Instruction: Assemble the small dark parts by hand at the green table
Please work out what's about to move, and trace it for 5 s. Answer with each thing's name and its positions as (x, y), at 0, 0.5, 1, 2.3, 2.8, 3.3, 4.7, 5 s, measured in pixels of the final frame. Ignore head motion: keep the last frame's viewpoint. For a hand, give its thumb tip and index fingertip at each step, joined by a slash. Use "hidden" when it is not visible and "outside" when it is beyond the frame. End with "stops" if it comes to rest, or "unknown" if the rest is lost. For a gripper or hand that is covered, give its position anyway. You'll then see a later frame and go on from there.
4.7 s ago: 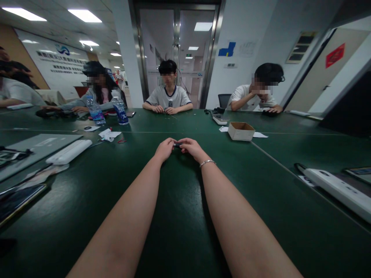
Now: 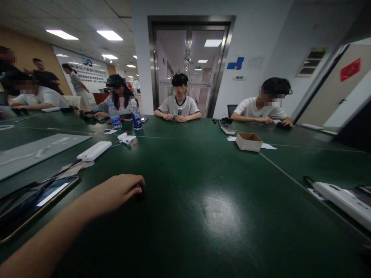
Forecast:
small dark plastic part: (141, 190) (192, 163) (191, 155) (188, 151) (188, 152) (188, 152) (189, 151) (189, 149)
left hand: (140, 189)/(143, 190) (194, 161)/(192, 160) (190, 153)/(188, 152) (189, 146)/(186, 150) stops

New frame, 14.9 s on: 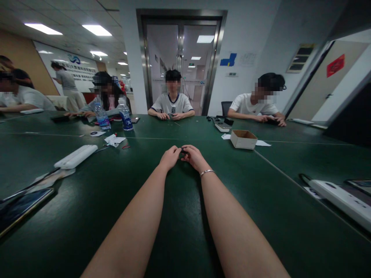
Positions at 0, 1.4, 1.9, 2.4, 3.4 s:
right hand: (183, 149)/(183, 147) (181, 149)/(183, 147) (181, 149)/(183, 147) (182, 148)/(184, 147) (176, 158)/(175, 153)

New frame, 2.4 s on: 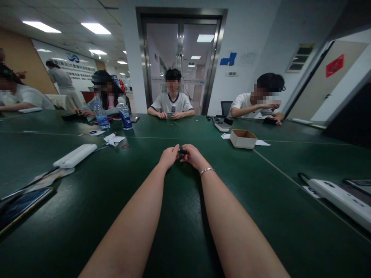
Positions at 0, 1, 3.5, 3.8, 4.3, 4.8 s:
small dark plastic part: (181, 152) hidden (187, 155) (189, 155) (186, 156) (179, 154)
right hand: (181, 147)/(183, 146) (176, 158)/(175, 152) (182, 158)/(184, 155) (183, 157)/(184, 155) (181, 158)/(181, 154) (180, 154)/(178, 150)

